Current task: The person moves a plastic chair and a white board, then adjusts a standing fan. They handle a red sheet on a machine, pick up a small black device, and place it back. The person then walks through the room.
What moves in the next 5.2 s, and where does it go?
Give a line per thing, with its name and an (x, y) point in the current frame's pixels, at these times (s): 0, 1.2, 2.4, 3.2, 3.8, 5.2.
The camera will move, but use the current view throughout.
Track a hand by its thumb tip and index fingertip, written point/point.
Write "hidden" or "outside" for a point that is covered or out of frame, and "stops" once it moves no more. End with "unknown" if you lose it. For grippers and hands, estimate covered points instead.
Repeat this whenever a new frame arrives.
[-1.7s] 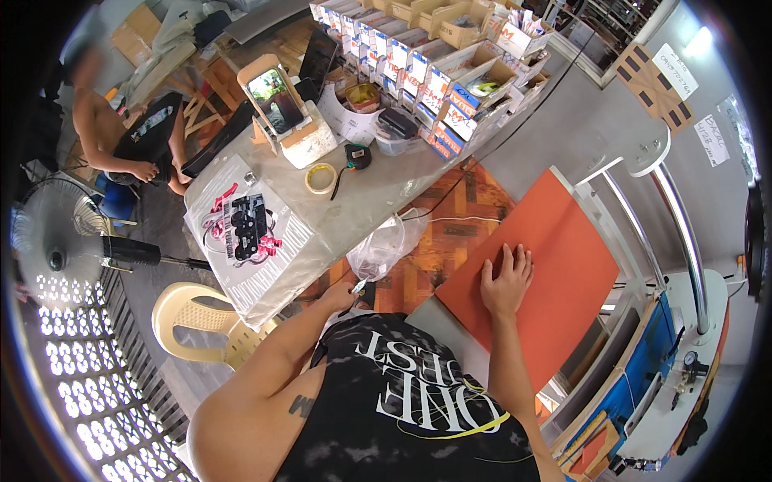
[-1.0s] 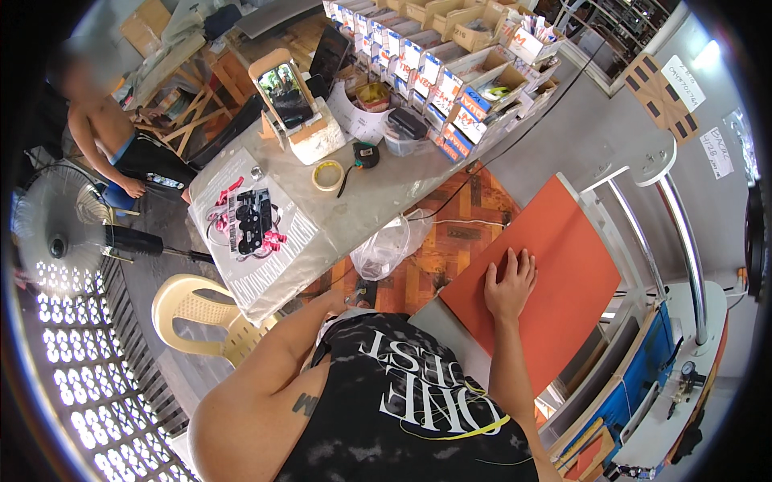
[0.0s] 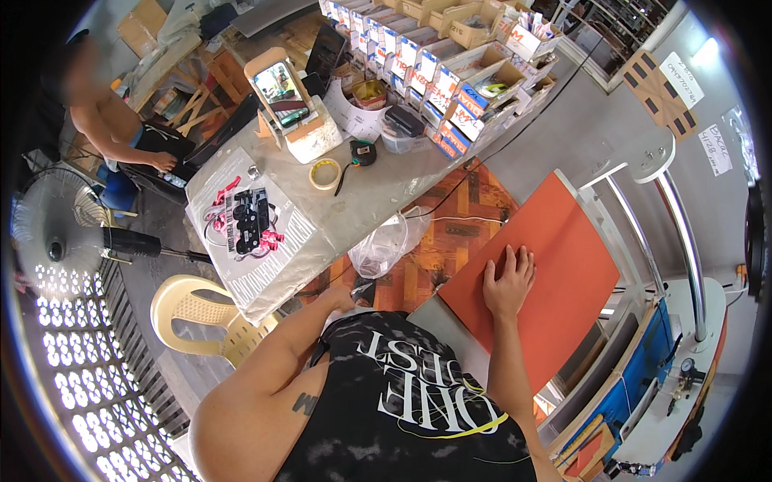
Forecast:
small black and silver hand tool: (359, 288) (461, 231) (512, 114) hidden hidden hidden
left hand: (352, 309)/(346, 305) (455, 242)/(458, 227) (355, 264)/(340, 231) (353, 265)/(341, 230) (351, 264)/(341, 228) (348, 320)/(349, 319)
right hand: (493, 264)/(512, 248) (440, 252)/(443, 241) (518, 103)/(511, 112) (511, 119)/(516, 122) (536, 237)/(557, 229) (532, 242)/(552, 233)

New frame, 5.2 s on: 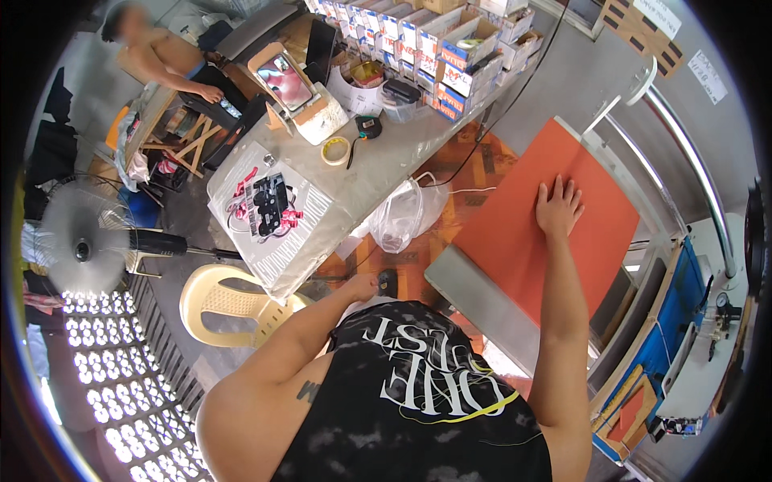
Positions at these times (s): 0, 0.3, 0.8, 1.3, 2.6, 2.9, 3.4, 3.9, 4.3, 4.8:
large red rubber sheet: (551, 225) (551, 225) (551, 225) (551, 225) (545, 228) (548, 241) (554, 242) (552, 235) stops
left hand: (373, 289)/(374, 288) (358, 230)/(360, 226) (391, 241)/(393, 236) (499, 181)/(496, 160) (560, 147)/(557, 132) (565, 153)/(557, 136) (565, 151)/(558, 136) (539, 136)/(538, 138) (538, 142)/(538, 141) (538, 144)/(538, 141)

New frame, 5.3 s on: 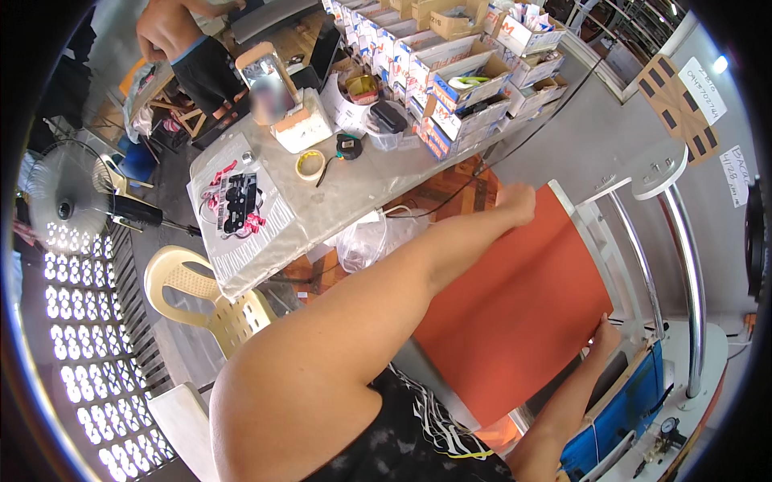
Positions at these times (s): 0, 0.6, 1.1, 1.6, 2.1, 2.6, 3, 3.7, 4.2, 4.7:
left hand: (527, 210)/(521, 208) (420, 286)/(415, 282) (421, 291)/(414, 282) (406, 308)/(408, 281) (402, 303)/(406, 276) (402, 301)/(415, 277) (401, 287)/(414, 270) (345, 365)/(345, 365) (421, 424)/(416, 422) (455, 451)/(453, 447)
right hand: (605, 314)/(598, 323) (523, 397)/(520, 403) (522, 397)/(519, 405) (522, 395)/(517, 404) (517, 393)/(526, 394) (501, 386)/(526, 395) (498, 386)/(526, 394) (354, 481)/(351, 481) (393, 475)/(391, 469) outside/(391, 477)

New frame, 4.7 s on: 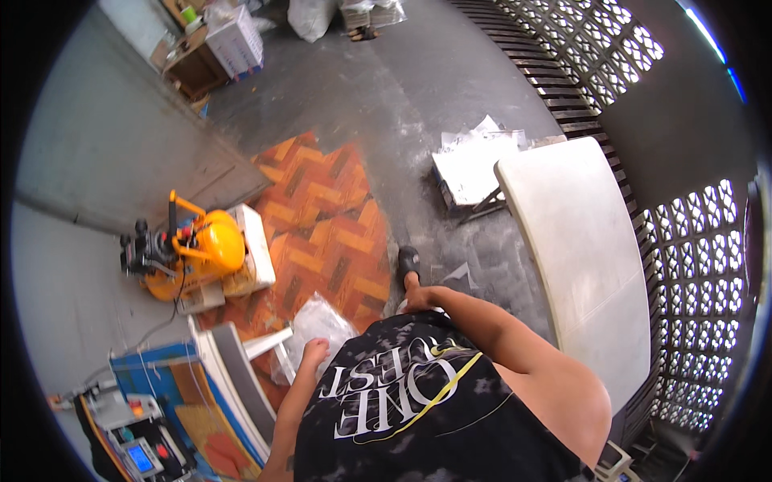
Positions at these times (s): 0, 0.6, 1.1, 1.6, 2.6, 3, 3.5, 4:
left hand: (327, 343)/(329, 343) (383, 209)/(385, 216) (341, 125)/(337, 135) (314, 96)/(311, 110) (229, 117)/(233, 115) (207, 131)/(210, 130) (171, 143)/(174, 143) (156, 172)/(161, 173)
right hand: (399, 312)/(410, 312) (433, 205)/(433, 212) (369, 110)/(374, 113) (347, 74)/(361, 80) (247, 74)/(253, 73) (212, 85)/(215, 84) (177, 99)/(179, 98) (155, 123)/(156, 122)

